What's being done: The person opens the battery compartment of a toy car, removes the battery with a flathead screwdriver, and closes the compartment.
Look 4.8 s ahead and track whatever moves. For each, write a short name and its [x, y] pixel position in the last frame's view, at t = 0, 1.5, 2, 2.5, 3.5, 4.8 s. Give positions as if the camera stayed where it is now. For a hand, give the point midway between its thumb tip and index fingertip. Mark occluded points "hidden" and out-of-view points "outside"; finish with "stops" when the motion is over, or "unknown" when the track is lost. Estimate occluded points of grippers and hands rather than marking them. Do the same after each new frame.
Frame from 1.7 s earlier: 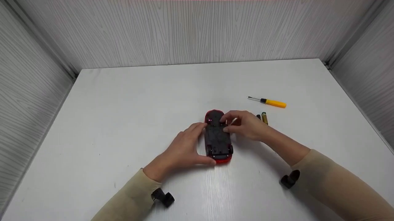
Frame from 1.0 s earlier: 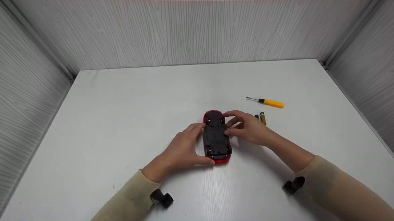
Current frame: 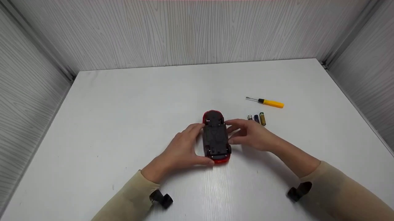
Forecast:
right hand: [224, 130] [224, 126] [224, 124] [224, 123] stops

